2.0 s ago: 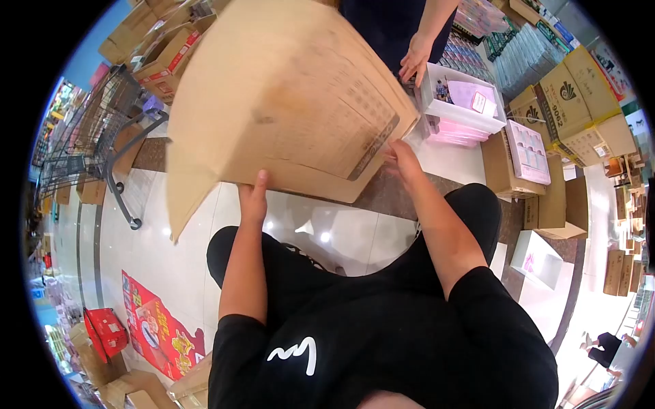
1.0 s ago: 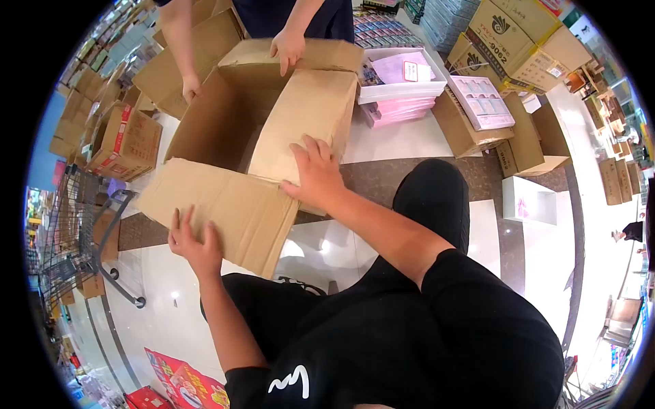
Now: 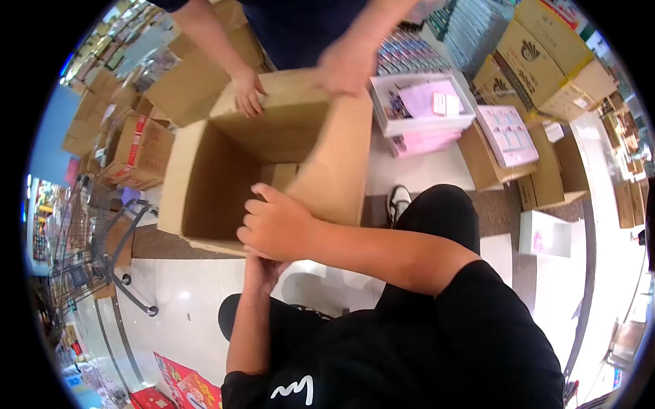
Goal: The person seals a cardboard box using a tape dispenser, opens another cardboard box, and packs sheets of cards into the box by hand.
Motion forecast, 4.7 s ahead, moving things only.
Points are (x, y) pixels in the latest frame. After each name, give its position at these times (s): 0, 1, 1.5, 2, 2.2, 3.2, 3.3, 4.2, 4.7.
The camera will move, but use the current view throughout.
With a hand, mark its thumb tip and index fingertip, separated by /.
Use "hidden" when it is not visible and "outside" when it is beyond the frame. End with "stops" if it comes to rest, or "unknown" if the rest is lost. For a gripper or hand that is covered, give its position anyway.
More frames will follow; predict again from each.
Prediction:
large open cardboard box: (266, 164) (231, 220) (217, 207) (221, 202) (223, 203) (205, 205) (206, 205) (204, 205) (213, 214)
plastic sheet of shiny cards: (409, 53) (409, 53) (409, 53) (409, 53) (409, 53) (409, 53) (409, 53) (409, 53) (369, 46)
left hand: (267, 244)/(282, 237) (250, 269)/(257, 259) (226, 227)/(230, 220) (237, 200)/(254, 204) (242, 188)/(237, 180) (218, 169)/(219, 164) (219, 169)/(219, 164) (221, 174)/(220, 171) (235, 184)/(235, 178)
right hand: (254, 248)/(256, 236) (298, 216)/(305, 192) (196, 118)/(163, 110) (227, 63)/(204, 65) (331, 64)/(333, 60) (332, 108)/(336, 101) (348, 148)/(352, 144) (351, 128)/(356, 128) (356, 77)/(366, 70)

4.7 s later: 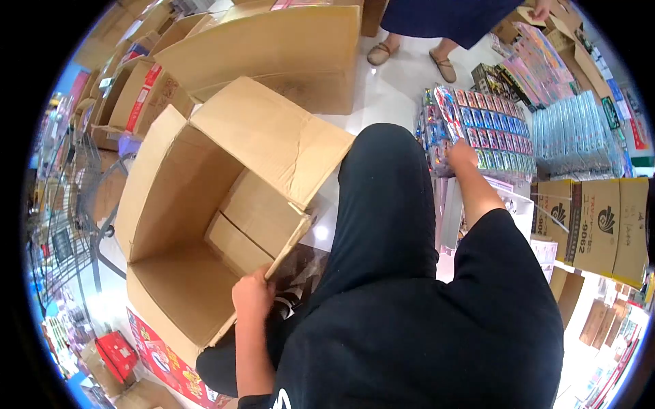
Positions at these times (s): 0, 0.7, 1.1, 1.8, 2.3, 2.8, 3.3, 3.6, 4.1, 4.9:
large open cardboard box: (220, 220) (212, 204) stops
plastic sheet of shiny cards: (486, 131) (509, 62) (263, 19) (222, 217) (256, 221) (271, 209) (262, 212) (272, 105) (84, 294) (158, 305)
left hand: (271, 280)/(270, 266) (255, 260)/(248, 240) (215, 273)/(197, 230) (209, 257)/(211, 245) (201, 264)/(200, 253) (205, 258)/(203, 244) (201, 252)/(202, 238) (193, 204)/(198, 184) (123, 271)/(130, 244) (150, 293)/(142, 283)

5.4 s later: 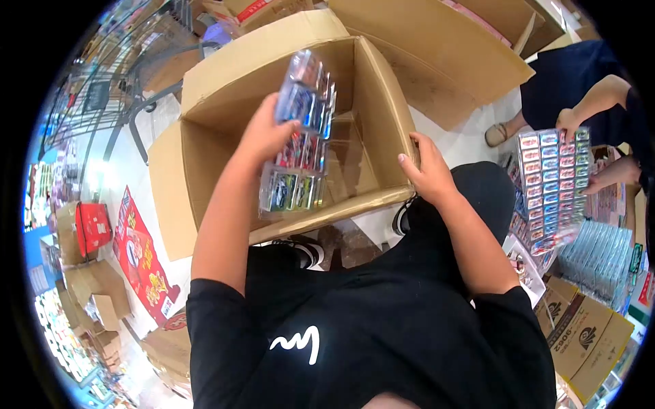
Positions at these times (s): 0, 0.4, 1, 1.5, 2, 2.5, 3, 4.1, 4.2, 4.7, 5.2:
large open cardboard box: (287, 138) (290, 140) (300, 162) (300, 175) (303, 170) (305, 167) (287, 155) stops
plastic sheet of shiny cards: (299, 138) (311, 148) (312, 162) (311, 166) (311, 164) (309, 154) (319, 167) (319, 167) (319, 167) hidden hidden
plastic sheet of shiny cards: (555, 189) (555, 189) (555, 189) (555, 189) (555, 189) (555, 189) (555, 189) (504, 51) (377, 39) (281, 177) (301, 160)
left hand: (296, 123)/(288, 99) (267, 148)/(258, 134) (268, 180)/(253, 169) (267, 181)/(264, 180) (267, 175)/(259, 181) (275, 173)/(256, 176) (305, 113)/(301, 120) outside (127, 103)/(128, 72) (218, 204)/(217, 199) (260, 208)/(255, 209)
right hand: (403, 157)/(413, 136) (403, 150)/(413, 130) (400, 146)/(404, 125) (398, 142)/(407, 128) (398, 143)/(409, 130) (396, 147)/(407, 132) (417, 143)/(423, 131) (485, 140)/(486, 139) (481, 117)/(459, 115) (331, 133)/(340, 106) (356, 135)/(357, 122)

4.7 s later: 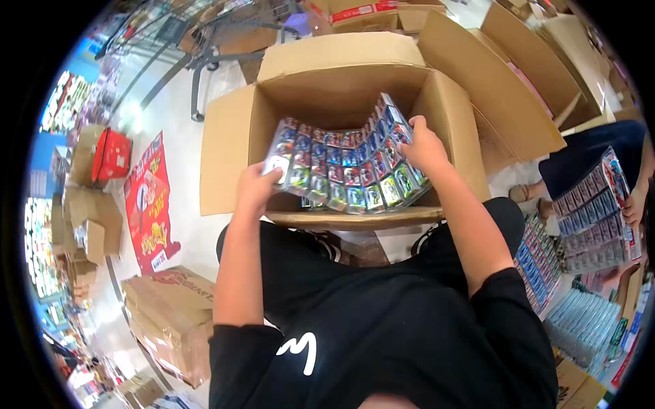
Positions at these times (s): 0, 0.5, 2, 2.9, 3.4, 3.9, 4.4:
plastic sheet of shiny cards: (348, 166) (353, 166) (349, 170) (352, 170) (390, 167) stops
plastic sheet of shiny cards: (594, 215) (594, 215) (594, 215) (594, 215) (575, 169) (601, 232) (440, 172)
left hand: (281, 168)/(279, 165) (299, 193)/(293, 193) (304, 196)/(300, 194) (318, 181)/(310, 178) (401, 136)/(400, 122) (497, 180)/(501, 167) (370, 25)/(406, 41)
right hand: (401, 145)/(415, 125) (407, 157)/(411, 145) (398, 168)/(402, 159) (515, 136)/(539, 122) (585, 152)/(600, 169) (630, 273)/(632, 273) (462, 237)/(480, 208)

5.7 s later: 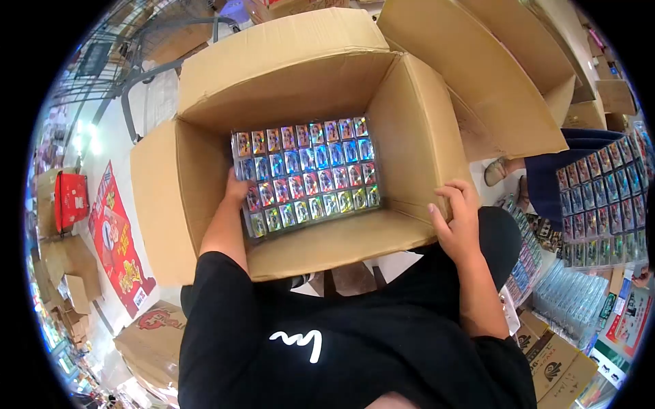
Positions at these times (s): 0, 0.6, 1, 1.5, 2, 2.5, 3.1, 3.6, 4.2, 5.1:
large open cardboard box: (302, 158) (307, 165) (324, 138) (315, 157) (291, 158) (287, 164) (294, 152) stops
plastic sheet of shiny cards: (604, 202) (604, 202) (604, 202) (604, 202) (604, 202) (604, 202) (604, 202) (599, 108) (581, 136) (313, 119)
left hand: (254, 183)/(244, 167) (264, 192)/(253, 183) (270, 182)/(247, 167) (292, 190)/(282, 172) (332, 264)/(322, 249) (328, 254)/(317, 240) (299, 221)/(298, 204) (341, 253)/(344, 238) (354, 279)/(354, 257) (176, 185)/(177, 181)
right hand: (439, 207)/(444, 193) (429, 193)/(446, 170) (423, 186)/(442, 164) (430, 210)/(449, 188) (431, 227)/(453, 193) (431, 226)/(450, 191) (532, 243)/(533, 232) unknown

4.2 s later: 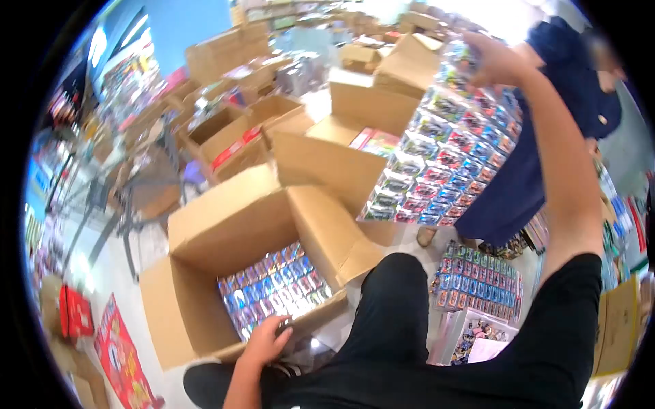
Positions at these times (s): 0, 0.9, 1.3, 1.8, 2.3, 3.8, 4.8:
plastic sheet of shiny cards: (447, 148) (236, 255) (259, 284) (275, 291) (275, 294) (275, 306) (275, 306)
plastic sheet of shiny cards: (478, 283) (478, 283) (478, 283) (478, 283) (478, 283) (390, 151) (277, 246)
left hand: (290, 332)/(287, 318) (175, 285)/(175, 288) (212, 293)/(208, 297) (240, 307)/(223, 303) (252, 308)/(229, 302) (299, 242)/(265, 213) (192, 289)/(195, 288)
right hand: (475, 88)/(461, 45) (232, 166)/(248, 133) (262, 243)/(268, 231) (296, 246)/(301, 239) (300, 254)/(304, 244) (449, 119)/(461, 93) (267, 188)/(281, 179)

